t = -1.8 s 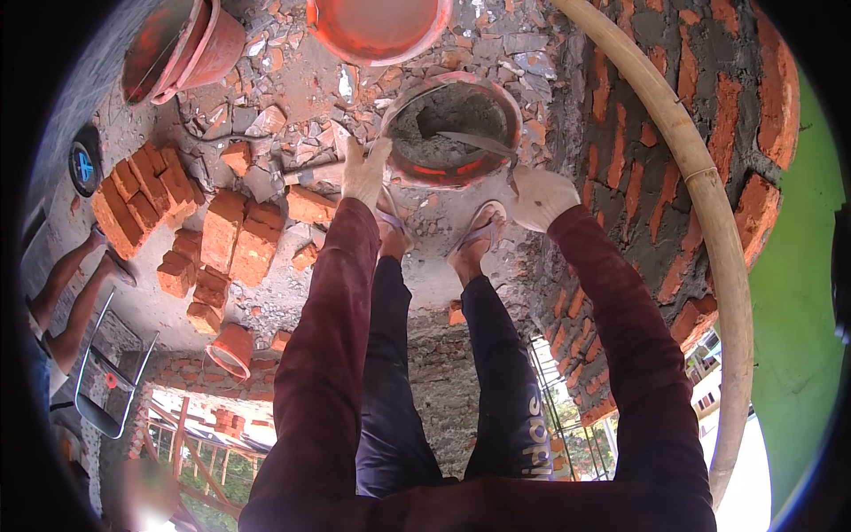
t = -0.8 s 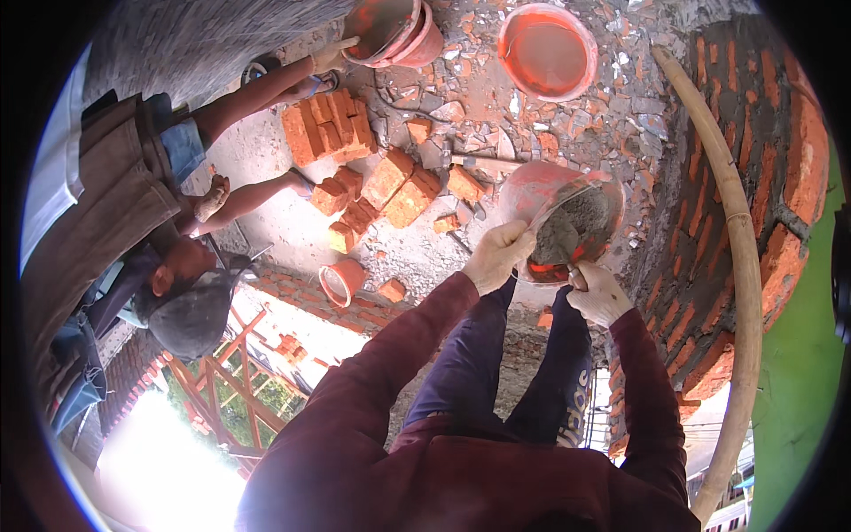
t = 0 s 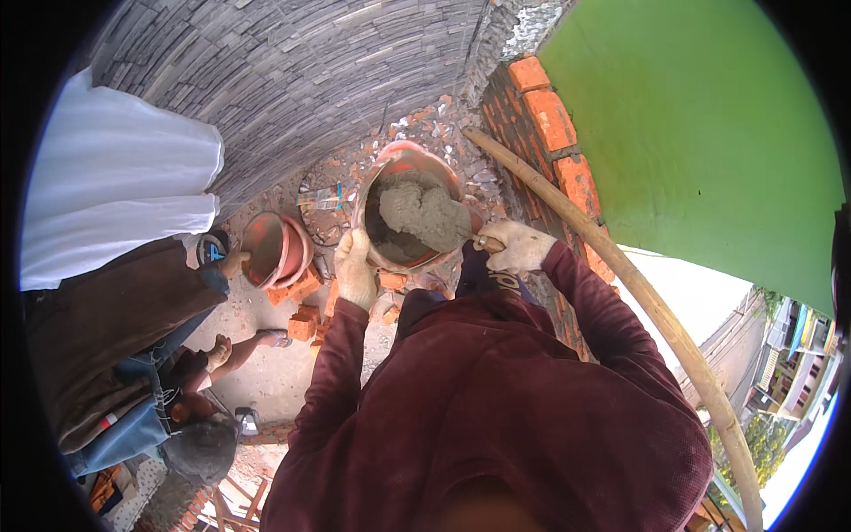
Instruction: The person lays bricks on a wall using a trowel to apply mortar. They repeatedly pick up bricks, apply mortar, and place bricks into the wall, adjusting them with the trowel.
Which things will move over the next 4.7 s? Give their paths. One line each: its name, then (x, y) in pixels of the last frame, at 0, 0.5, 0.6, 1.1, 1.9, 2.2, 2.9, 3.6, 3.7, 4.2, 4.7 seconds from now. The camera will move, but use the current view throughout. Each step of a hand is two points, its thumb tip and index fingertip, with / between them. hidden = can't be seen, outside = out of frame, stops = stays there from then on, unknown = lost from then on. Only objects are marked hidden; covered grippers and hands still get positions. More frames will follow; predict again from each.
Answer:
orange mortar bucket: (410, 207) (369, 228) (359, 243) (341, 301) (360, 235) (383, 207) (387, 186) (403, 131) (412, 122) (432, 133) (375, 169)
wooden-handled masonry trowel: (436, 221) (548, 100) (560, 87) (543, 93) (549, 93) (534, 117) (403, 176) (410, 159) (426, 149) (540, 96) (555, 114)
left hand: (358, 231)/(370, 233) (326, 260)/(328, 253) (320, 276)/(322, 270) (310, 342)/(319, 337) (324, 272)/(329, 269) (333, 233)/(341, 231) (323, 190)/(331, 188) (349, 149)/(359, 157) (362, 141)/(371, 149) (374, 142)/(383, 145) (324, 190)/(326, 186)
right hand: (493, 264)/(495, 252) (560, 144)/(561, 139) (560, 123)/(564, 118) (548, 116)/(556, 119) (552, 110)/(549, 123) (570, 151)/(571, 143) (468, 185)/(459, 171) (458, 187)/(463, 186) (477, 175)/(475, 178) (565, 140)/(563, 137) (560, 138)/(566, 142)

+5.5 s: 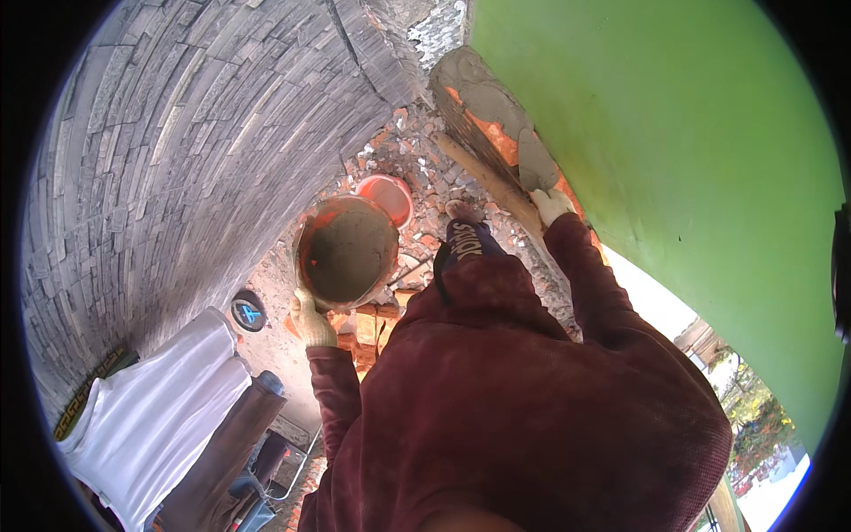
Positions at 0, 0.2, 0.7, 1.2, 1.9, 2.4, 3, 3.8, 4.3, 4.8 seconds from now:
orange mortar bucket: (346, 251) (346, 251) (337, 307) (348, 351) (411, 276) (437, 229) (369, 282) (384, 283) (386, 281) (351, 351)
wooden-handled masonry trowel: (536, 165) (473, 188) (363, 289) (381, 309) (423, 289) (538, 186) (547, 170) (565, 196) (480, 252) (347, 331)
left hand: (297, 294)/(304, 286) (293, 287)/(303, 281) (277, 316)/(288, 313) (284, 336)/(294, 336) (347, 293)/(359, 298) (380, 253)/(390, 255) (327, 307)/(337, 314) (336, 312)/(343, 308) (319, 296)/(332, 295) (276, 354)/(284, 342)
right hand: (531, 192)/(535, 198) (516, 232)/(521, 219) (420, 301)/(414, 283) (437, 326)/(438, 315) (472, 322)/(471, 313) (561, 241)/(560, 228) (556, 195)/(558, 196) (571, 217)/(577, 221) (539, 291)/(539, 272) (420, 337)/(398, 318)

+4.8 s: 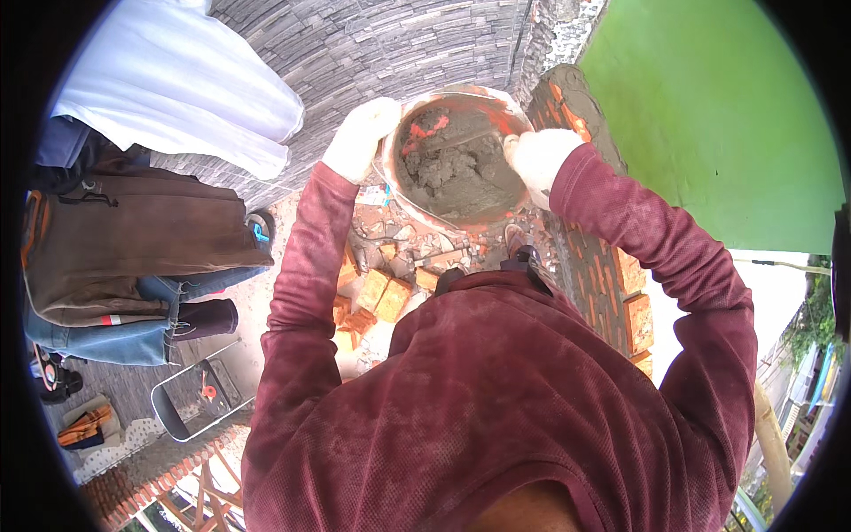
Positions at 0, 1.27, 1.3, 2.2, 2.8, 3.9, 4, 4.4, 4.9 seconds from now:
orange mortar bucket: (459, 157) (467, 187) (464, 185) (500, 168) (433, 213) (425, 221) (425, 222) (424, 228) (443, 230)
wooden-handled masonry trowel: (465, 140) (472, 213) (467, 211) (567, 149) (619, 135) (613, 182) (618, 190) (627, 197) (588, 145)
left hand: (392, 109)/(403, 113) (431, 119)/(431, 129) (425, 116)/(425, 125) (440, 150)/(450, 156) (382, 217)/(388, 219) (375, 231)/(380, 229) (374, 233)/(379, 231) (376, 238)/(381, 236) (401, 246)/(407, 250)
right hand: (532, 172)/(520, 148) (509, 269)/(503, 262) (503, 267)/(497, 259) (595, 205)/(585, 200) (620, 167)/(624, 169) (622, 196)/(624, 205) (627, 205)/(628, 214) (636, 211)/(639, 220) (603, 145)/(602, 144)

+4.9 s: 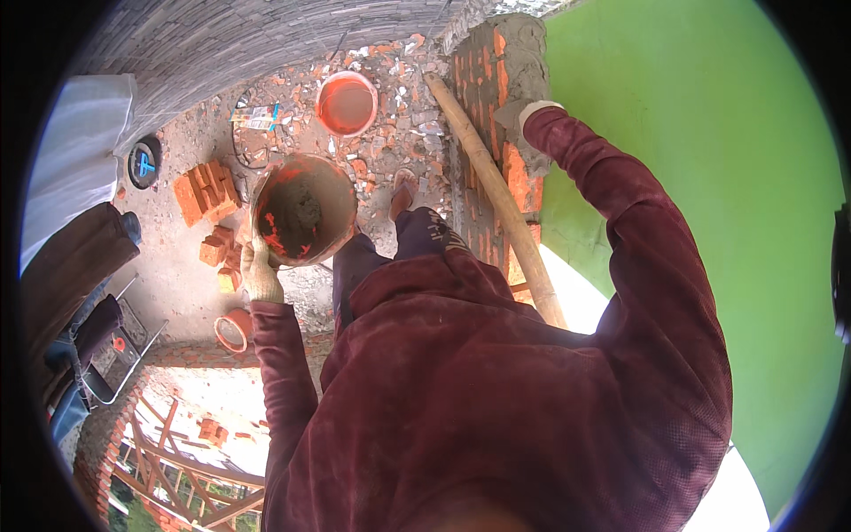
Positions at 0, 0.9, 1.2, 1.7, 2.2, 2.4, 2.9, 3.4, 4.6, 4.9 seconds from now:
orange mortar bucket: (303, 210) (311, 171) (293, 165) (232, 189) (244, 191) (253, 179) (284, 165) (268, 150) (374, 90) (383, 96)
wooden-handled masonry trowel: (511, 117) (513, 144) (322, 104) (269, 113) (272, 194) (280, 189) (309, 101) (295, 168) (368, 138) (449, 92)
left hand: (255, 234)/(263, 236) (243, 176)/(259, 175) (203, 137)/(215, 154) (172, 132)/(189, 140) (172, 121)/(188, 115) (161, 125)/(176, 120) (180, 103)/(201, 94) (192, 83)/(209, 73) (275, 76)/(286, 89) (295, 86)/(306, 88)
right hand: (528, 124)/(529, 120) (538, 208)/(547, 196) (387, 153)/(383, 124) (329, 150)/(335, 131) (313, 239)/(324, 226) (349, 235)/(348, 207) (371, 193)/(373, 164) (369, 200)/(381, 176) (431, 210)/(400, 201) (494, 173)/(463, 162)

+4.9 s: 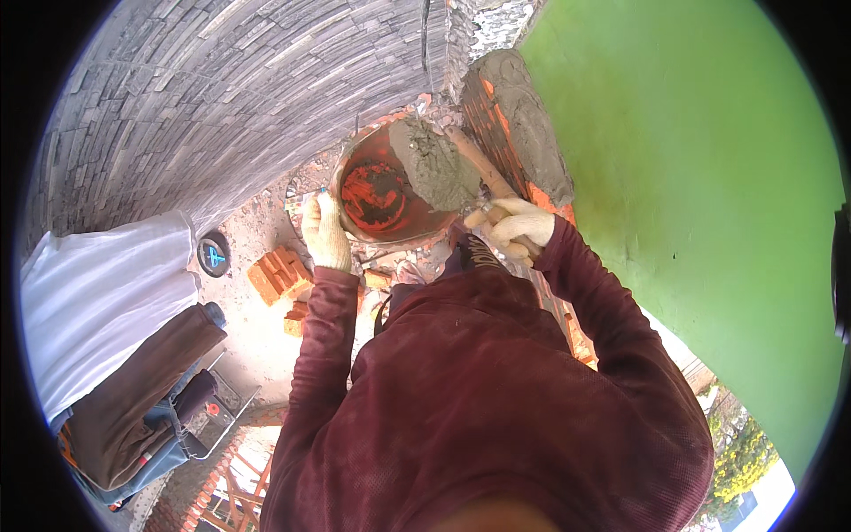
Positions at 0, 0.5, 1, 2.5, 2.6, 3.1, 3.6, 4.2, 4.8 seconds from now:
orange mortar bucket: (395, 184) (326, 263) (336, 264) (336, 276) (337, 270) (337, 252) (341, 243) (347, 238) (339, 308)
wooden-handled masonry trowel: (441, 170) (515, 90) (524, 96) (529, 127) (535, 138) (526, 131) (549, 205) (534, 210) (361, 253)
left hand: (321, 197)/(330, 195) (273, 290)/(286, 293) (285, 297)/(291, 290) (292, 303)/(297, 300) (291, 295)/(296, 293) (287, 282)/(292, 276) (285, 258)/(292, 250) (282, 226)/(298, 227) (242, 273)/(266, 264)
right hand: (498, 231)/(474, 225) (524, 119)/(532, 113) (530, 105)/(530, 119) (532, 146)/(523, 162) (538, 160)/(528, 176) (520, 155)/(518, 163) (540, 222)/(540, 226) (542, 282)/(558, 261) (439, 311)/(429, 281)

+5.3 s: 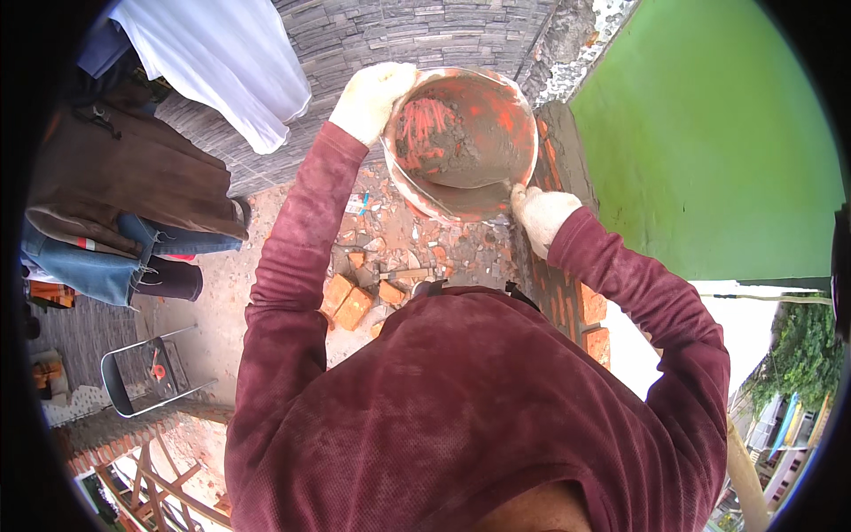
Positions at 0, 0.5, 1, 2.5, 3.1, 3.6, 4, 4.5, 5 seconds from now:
orange mortar bucket: (460, 144) (471, 133) (468, 152) (440, 197) (351, 253) (340, 350) (381, 375) (377, 242) (362, 213)
wooden-handled masonry trowel: (472, 177) (500, 133) (487, 176) (524, 192) (611, 218) (565, 139) (493, 210) (471, 297) (474, 306)
left hand: (410, 74)/(420, 78) (432, 68)/(438, 75) (440, 73)/(441, 81) (428, 136)/(435, 147) (329, 244)/(327, 251) (316, 371)/(328, 375) (369, 402)/(382, 400) (359, 282)/(368, 285) (354, 319)/(363, 313)
right hand: (534, 211)/(523, 179) (557, 189)/(551, 168) (545, 200)/(545, 190) (550, 250)/(525, 245) (599, 243)/(600, 251) (576, 160)/(573, 170) (514, 232)/(517, 234) (488, 317)/(491, 317) (487, 326)/(491, 327)

